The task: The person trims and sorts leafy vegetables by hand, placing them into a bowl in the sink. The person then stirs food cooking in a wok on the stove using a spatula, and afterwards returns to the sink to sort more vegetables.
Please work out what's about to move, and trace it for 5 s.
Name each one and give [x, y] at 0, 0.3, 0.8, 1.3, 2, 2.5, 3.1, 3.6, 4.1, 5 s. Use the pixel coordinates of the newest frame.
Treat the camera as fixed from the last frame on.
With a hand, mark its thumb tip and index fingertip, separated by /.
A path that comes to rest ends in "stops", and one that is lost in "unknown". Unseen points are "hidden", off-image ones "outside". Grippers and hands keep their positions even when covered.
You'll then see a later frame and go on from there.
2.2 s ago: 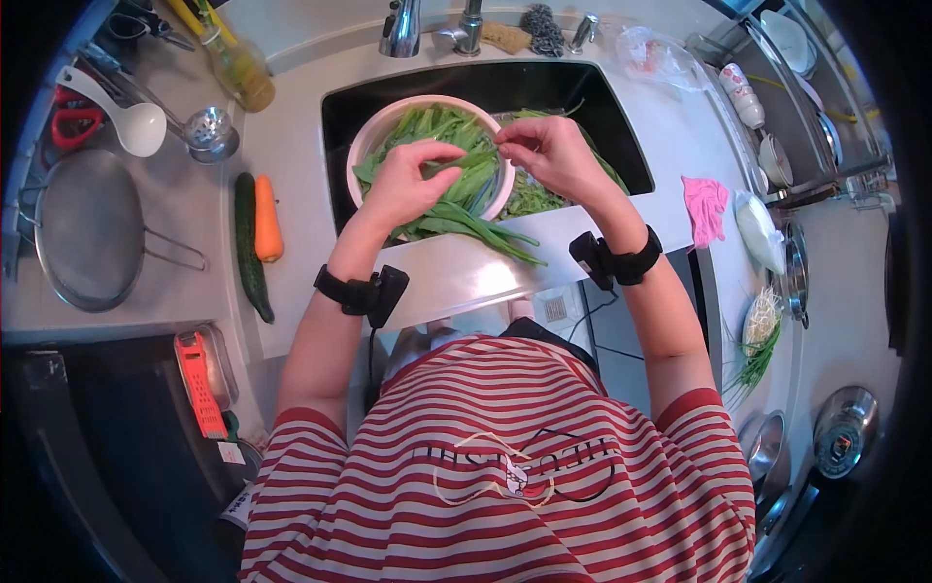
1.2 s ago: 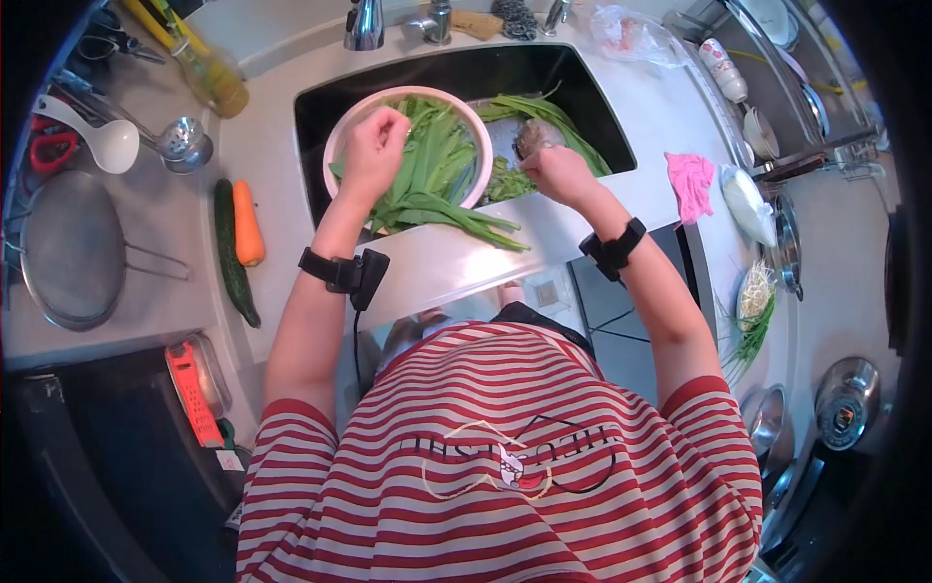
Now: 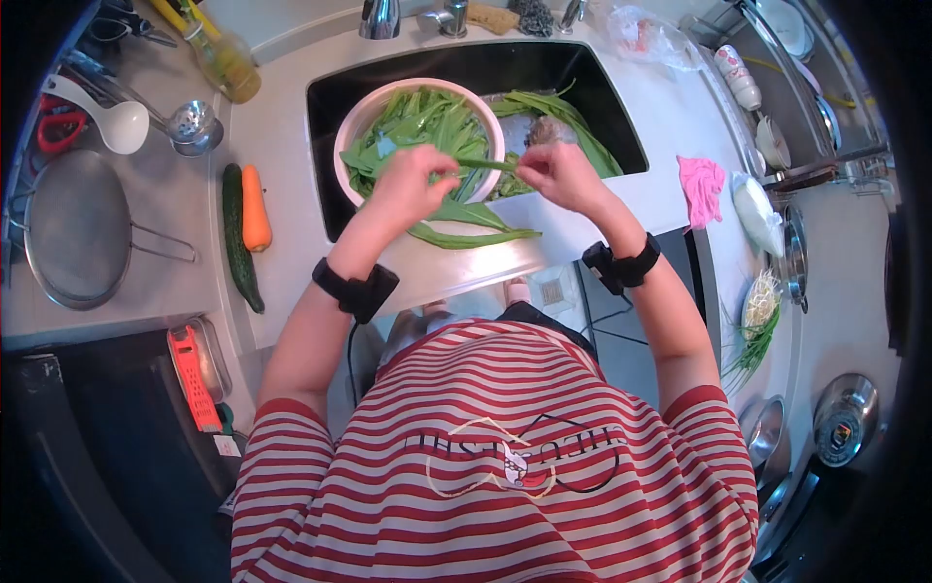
long green leaf: [444, 166] [438, 161] [410, 100] [300, 163] [335, 87] hidden hidden hidden hidden hidden
broad green leaf: [466, 214] [466, 214] [466, 214] [466, 214] [466, 214] [466, 214] [467, 175] [449, 171] [450, 112] hidden
left hand: [456, 188]/[455, 175] [465, 122]/[466, 112] [301, 72]/[301, 69] [239, 130]/[241, 123] [354, 62]/[350, 56] [462, 188]/[466, 177] [470, 163]/[473, 154] [461, 112]/[458, 107] [399, 64]/[396, 65] [481, 206]/[482, 199]
right hand: [520, 169]/[524, 165] [481, 106]/[482, 122] [546, 124]/[554, 123] [526, 145]/[526, 142] [502, 125]/[503, 123] [547, 213]/[546, 205] [501, 157]/[499, 151] [469, 103]/[467, 115] [486, 146]/[486, 144] [532, 226]/[531, 215]

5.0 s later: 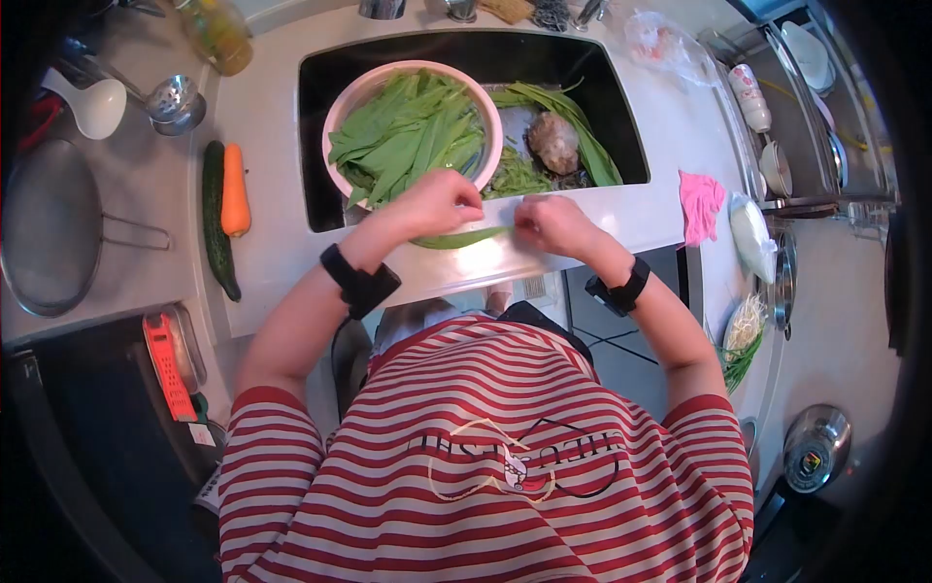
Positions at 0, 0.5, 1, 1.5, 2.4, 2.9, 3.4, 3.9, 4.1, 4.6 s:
narrow green leaf: [454, 239] [467, 186] [441, 189] [442, 193] hidden hidden hidden hidden hidden hidden
bunch of long green leaves: [572, 117] [572, 117] [572, 117] [572, 117] [572, 117] [559, 99] [573, 114] [567, 117] [577, 96] [677, 130]
left hand: [473, 208]/[475, 200] [496, 144]/[502, 146] [452, 92]/[461, 97] [506, 142]/[511, 141] [406, 146]/[405, 124] [459, 243]/[421, 194] stops
right hand: [524, 233]/[525, 221] [513, 156]/[512, 145] [516, 189]/[521, 186] [537, 165]/[536, 164] [594, 95]/[590, 95] [519, 91]/[514, 89] [579, 110]/[573, 95] [554, 102]/[557, 96] [565, 85]/[567, 75] [718, 112]/[716, 115]

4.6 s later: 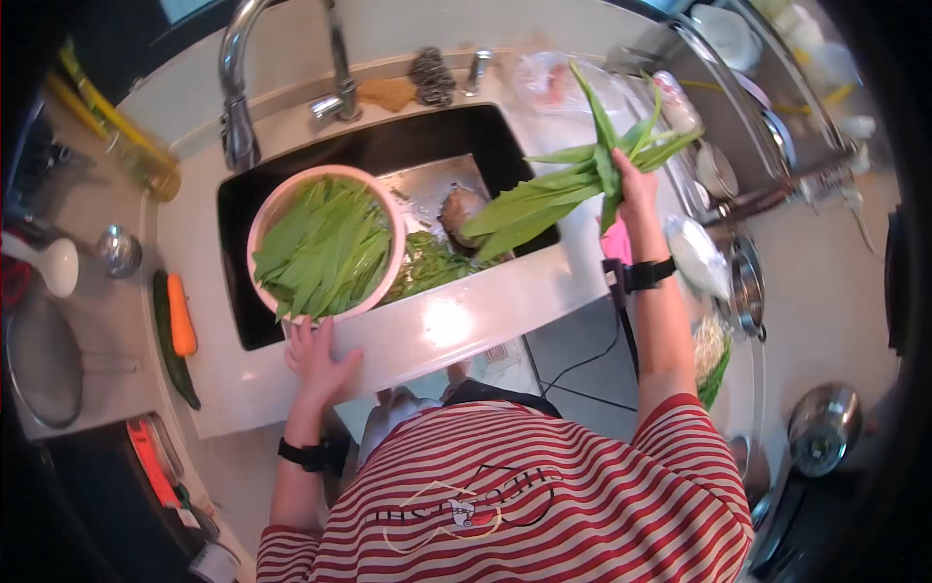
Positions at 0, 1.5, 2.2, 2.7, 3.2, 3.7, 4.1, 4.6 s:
bunch of long green leaves: [575, 181] [595, 231] stops
long green leaf: hidden [319, 277] [327, 286] [257, 279] [328, 270] [255, 277] [346, 273] hidden
long green leaf: hidden hidden hidden hidden hidden hidden [535, 238] [491, 263]
left hand: [357, 353]/[325, 314] [323, 245]/[323, 228] [346, 228]/[345, 219] [331, 230]/[332, 224] [251, 195]/[254, 192] [179, 214]/[184, 203] [312, 170]/[321, 164] [507, 226]/[509, 211]
right hand: [614, 148]/[616, 149] [350, 252]/[344, 211] [363, 200]/[371, 203] [350, 216]/[355, 225] [347, 252]/[354, 253] [531, 229]/[533, 225] [618, 234]/[617, 233] [535, 218]/[530, 213]

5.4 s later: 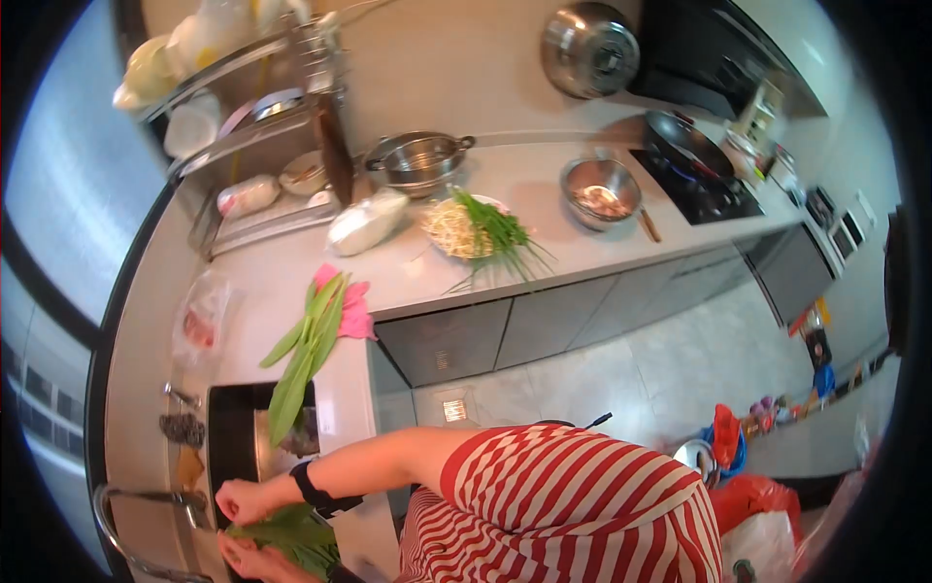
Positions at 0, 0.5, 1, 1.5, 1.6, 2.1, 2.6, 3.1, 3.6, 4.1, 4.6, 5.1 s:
metal spatula with wooden handle: [638, 208] [638, 208] [638, 208] [638, 208] [638, 208] [638, 208] [638, 208] [638, 208] [638, 208] [645, 182] [734, 143] [721, 153]

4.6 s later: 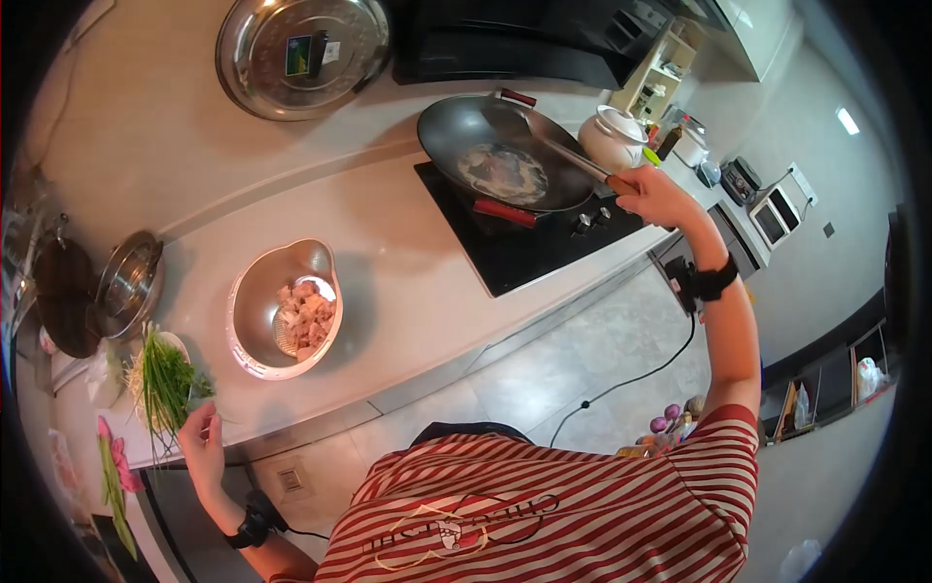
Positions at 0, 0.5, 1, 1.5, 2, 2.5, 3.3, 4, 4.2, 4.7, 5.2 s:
metal spatula with wooden handle: [575, 156] [551, 173] [547, 167] [545, 144] [546, 146] [546, 150] [557, 148] [553, 159] [551, 158] [549, 163] [562, 155]
left hand: [215, 415]/[211, 402] [216, 425]/[212, 414] [219, 428]/[214, 418] [220, 430]/[216, 421] [228, 429]/[223, 419] [233, 430]/[228, 421] [232, 437]/[227, 427] [239, 444]/[234, 432] [238, 449]/[232, 439] [239, 448]/[233, 436] [240, 442]/[234, 431]
right hand: [620, 196]/[613, 187] [598, 186]/[600, 187] [592, 177]/[595, 176] [609, 146]/[605, 143] [600, 146]/[599, 142] [603, 148]/[600, 145] [608, 170]/[608, 169] [602, 174]/[601, 175] [599, 171]/[598, 168] [593, 169]/[595, 168] [606, 167]/[613, 172]

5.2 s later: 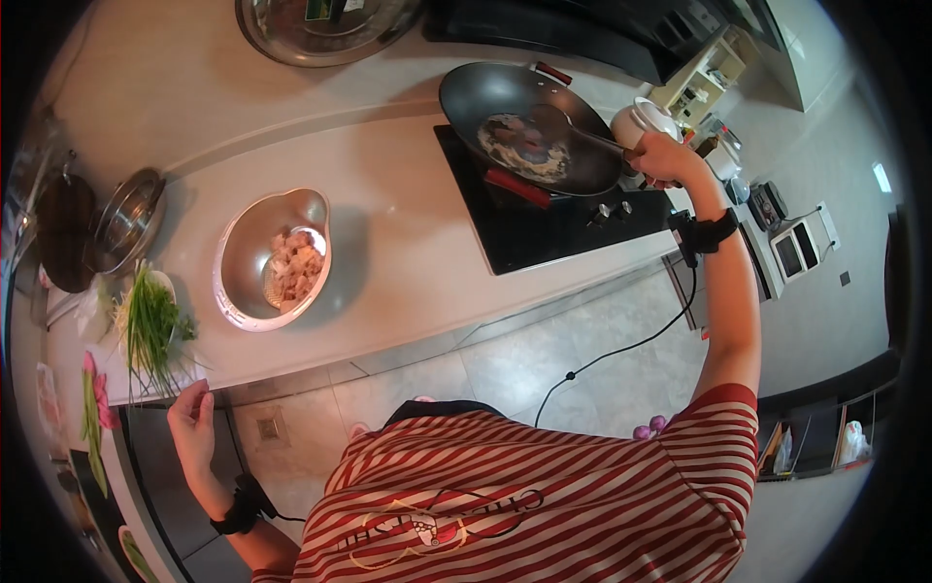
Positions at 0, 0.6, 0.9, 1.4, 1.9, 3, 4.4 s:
right hand: [636, 158]/[642, 164] [633, 147]/[637, 148] [646, 136]/[644, 133] [646, 138]/[646, 136] [650, 142]/[638, 138] [658, 146]/[650, 142] [657, 166]/[645, 160]

